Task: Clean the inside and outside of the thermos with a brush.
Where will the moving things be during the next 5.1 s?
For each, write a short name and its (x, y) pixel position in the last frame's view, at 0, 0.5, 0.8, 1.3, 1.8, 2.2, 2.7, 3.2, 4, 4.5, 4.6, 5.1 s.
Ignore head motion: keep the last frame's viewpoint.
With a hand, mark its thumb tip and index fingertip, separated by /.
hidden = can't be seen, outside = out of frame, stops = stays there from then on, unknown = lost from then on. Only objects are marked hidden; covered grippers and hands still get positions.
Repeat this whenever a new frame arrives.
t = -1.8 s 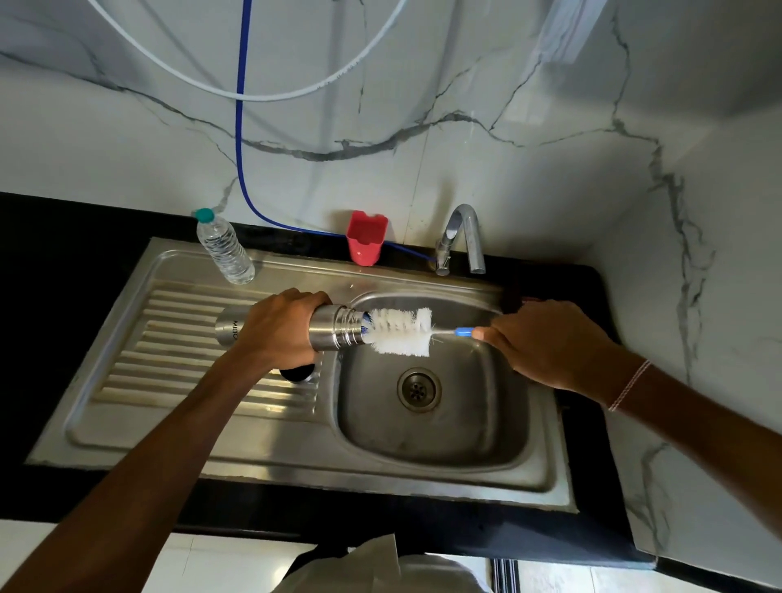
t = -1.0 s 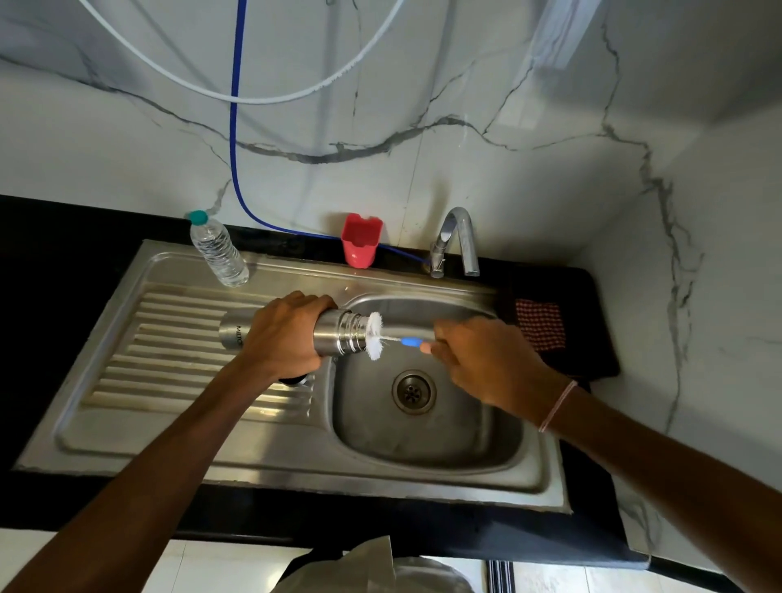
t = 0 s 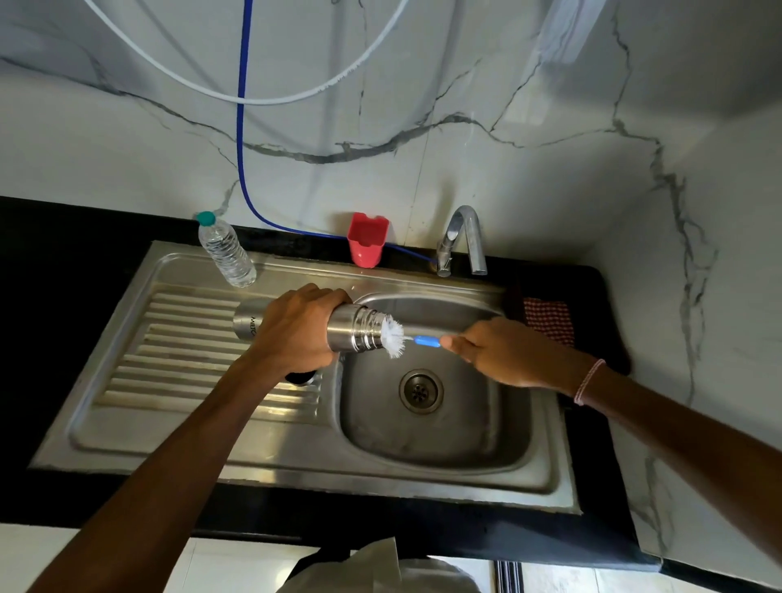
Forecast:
stainless steel thermos: (312, 325) (308, 328) (307, 324) (302, 327) (327, 324) (328, 327) (311, 326) (293, 329) (306, 323) (322, 329) (319, 330) (308, 331)
blue and white bottle brush: (398, 337) (414, 330) (413, 327) (415, 329) (403, 330) (405, 328) (410, 321) (424, 328) (390, 324) (401, 330) (397, 337) (403, 331)
left hand: (333, 355)/(344, 306) (336, 358)/(342, 311) (332, 353)/(340, 306) (324, 354)/(333, 312) (345, 351)/(355, 308) (349, 353)/(355, 306) (333, 352)/(341, 309) (321, 359)/(325, 313) (327, 350)/(337, 308) (341, 355)/(352, 311) (338, 357)/(351, 315) (330, 357)/(340, 315)
right hand: (444, 338)/(472, 365) (467, 337)/(493, 356) (485, 341)/(497, 341) (486, 337)/(497, 336) (452, 346)/(456, 333) (448, 335)/(460, 332) (486, 329)/(488, 320) (502, 336)/(509, 334) (481, 348)/(479, 336) (444, 335)/(459, 339) (445, 345)/(465, 343) (481, 338)/(486, 336)

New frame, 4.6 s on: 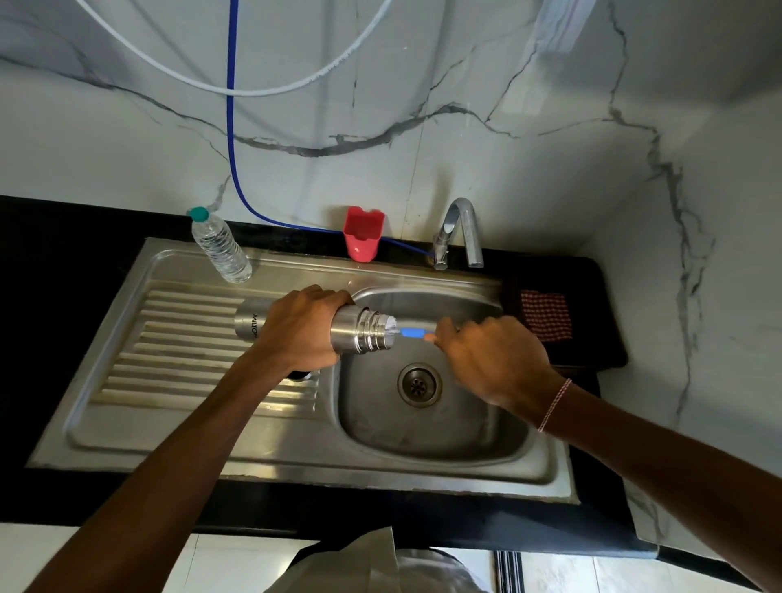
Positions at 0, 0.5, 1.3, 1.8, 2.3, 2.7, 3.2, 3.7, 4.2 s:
stainless steel thermos: (315, 325) (304, 326) (284, 328) (305, 333) (294, 334) (319, 338) (312, 335) (292, 337) (272, 338)
blue and white bottle brush: (393, 331) (400, 325) (407, 332) (386, 332) (386, 335) (397, 356) (396, 339) (396, 332) (413, 325)
left hand: (335, 352)/(348, 309) (327, 353)/(336, 310) (310, 357)/(320, 312) (328, 359)/(342, 316) (319, 365)/(331, 318) (338, 367)/(349, 320) (334, 363)/(341, 311) (318, 368)/(324, 315) (304, 366)/(302, 316)
right hand: (442, 338)/(462, 336) (478, 331)/(483, 329) (487, 345)/(482, 340) (455, 338)/(465, 339) (451, 335)/(469, 336) (417, 352)/(436, 382) (448, 355)/(445, 338) (462, 333)/(460, 327) (481, 326)/(474, 312)

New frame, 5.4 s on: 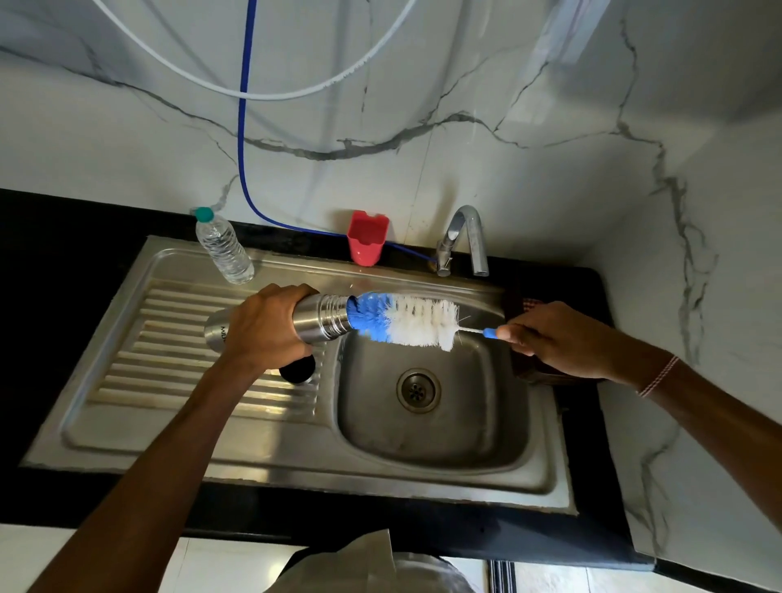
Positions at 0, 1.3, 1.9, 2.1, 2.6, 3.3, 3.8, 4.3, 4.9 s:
stainless steel thermos: (281, 324) (283, 315) (261, 339) (258, 328) (271, 334) (275, 332) (272, 318) (305, 307) (290, 301)
blue and white bottle brush: (447, 325) (457, 309) (439, 293) (442, 308) (463, 319) (460, 247) (452, 274) (440, 232) (389, 207)
left hand: (309, 353)/(315, 300) (316, 341)/(309, 293) (297, 362)/(299, 318) (294, 349)/(286, 306) (307, 347)/(302, 312) (308, 352)/(302, 316) (305, 341)/(290, 303) (331, 325)/(308, 279) (324, 317)/(287, 274)
right hand: (497, 326)/(531, 351) (508, 318)/(512, 341) (503, 280)/(515, 272) (507, 318)/(512, 307) (526, 325)/(535, 317) (516, 201)/(513, 204) (523, 268)/(527, 276) (482, 243)/(478, 241) (411, 190)/(414, 180)

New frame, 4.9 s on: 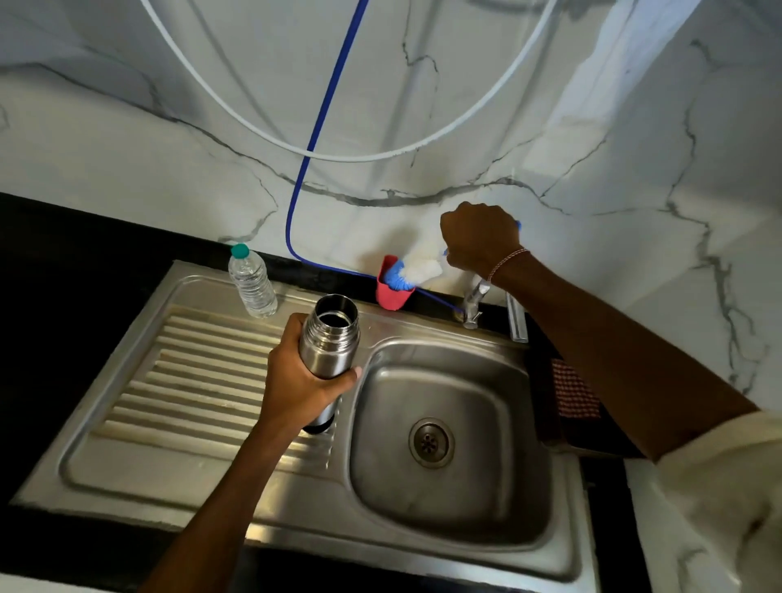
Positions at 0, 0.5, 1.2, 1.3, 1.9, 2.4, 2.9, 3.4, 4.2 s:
stainless steel thermos: (326, 357) (330, 358) (350, 363) (352, 364) (352, 373) (408, 406) (427, 431) (442, 428) (426, 425)
blue and white bottle brush: (431, 264) (437, 251) (488, 246) (491, 244) (494, 311) (512, 393) (512, 391) (501, 377) (522, 396)
left hand: (360, 376)/(326, 329) (364, 375)/(332, 331) (387, 379)/(350, 335) (388, 381)/(351, 336) (395, 359)/(359, 330) (450, 381)/(427, 363) (462, 429)/(435, 384) (478, 420)/(459, 392) (453, 397)/(444, 392)
right hand: (456, 249)/(461, 240) (464, 230)/(467, 219) (560, 263)/(542, 256) (564, 266)/(550, 255) (520, 347)/(507, 361) (560, 411)/(554, 446) (565, 408)/(556, 431) (555, 398)/(551, 426) (573, 422)/(569, 448)

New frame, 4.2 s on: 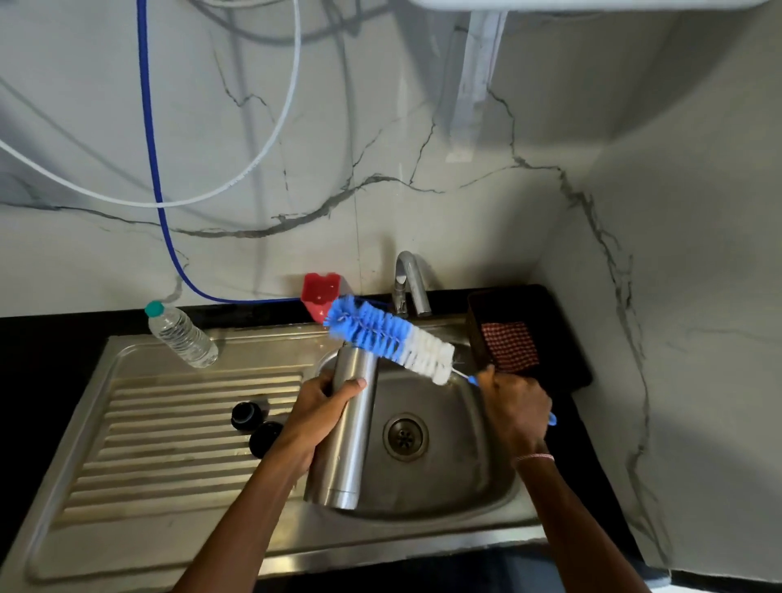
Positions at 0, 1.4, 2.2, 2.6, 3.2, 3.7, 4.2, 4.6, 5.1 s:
stainless steel thermos: (348, 415) (331, 411) (322, 412) (328, 415) (310, 421) (320, 415) (325, 419) (319, 413) (321, 414)
blue and white bottle brush: (441, 364) (429, 357) (421, 356) (394, 343) (424, 353) (422, 354) (414, 351) (425, 354) (417, 354)
left hand: (366, 382)/(362, 381) (353, 371)/(340, 365) (348, 379)/(330, 373) (353, 383)/(346, 378) (338, 397)/(320, 376) (341, 378)/(334, 378) (358, 386)/(337, 372) (350, 378)/(322, 367) (344, 376)/(338, 371)
right hand: (487, 373)/(494, 397) (473, 361)/(480, 386) (467, 355)/(477, 384) (447, 342)/(456, 366) (470, 351)/(475, 377) (470, 352)/(479, 382) (466, 346)/(475, 377) (474, 350)/(480, 377) (464, 354)/(471, 382)

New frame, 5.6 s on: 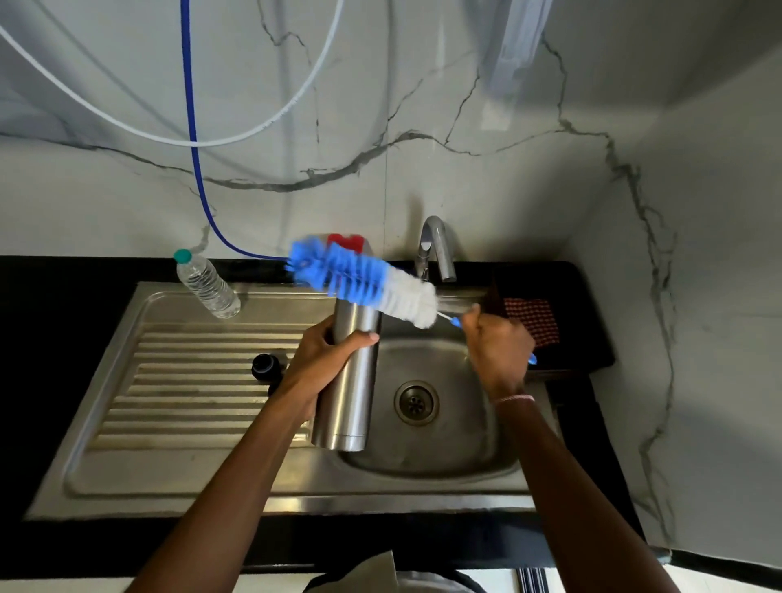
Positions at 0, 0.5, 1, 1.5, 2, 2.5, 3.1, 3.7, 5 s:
stainless steel thermos: (351, 361) (362, 361) (360, 361) (359, 360) (359, 351) (352, 353) (342, 350) (358, 357) (336, 349)
blue and white bottle brush: (425, 307) (420, 302) (411, 296) (405, 290) (412, 292) (426, 288) (459, 312) (423, 299) (455, 318)
left hand: (378, 338)/(368, 327) (386, 337)/(372, 314) (394, 338)/(376, 315) (397, 348)/(370, 317) (381, 323)/(373, 308) (387, 337)/(352, 321) (373, 327)/(350, 313) (386, 343)/(373, 322) (366, 331)/(337, 316)
right hand: (476, 309)/(480, 338) (470, 304)/(474, 336) (466, 293)/(472, 327) (463, 286)/(469, 320) (469, 288)/(478, 321) (486, 281)/(495, 315) (510, 310)/(514, 342) (478, 299)/(485, 332) (503, 320)/(505, 352)

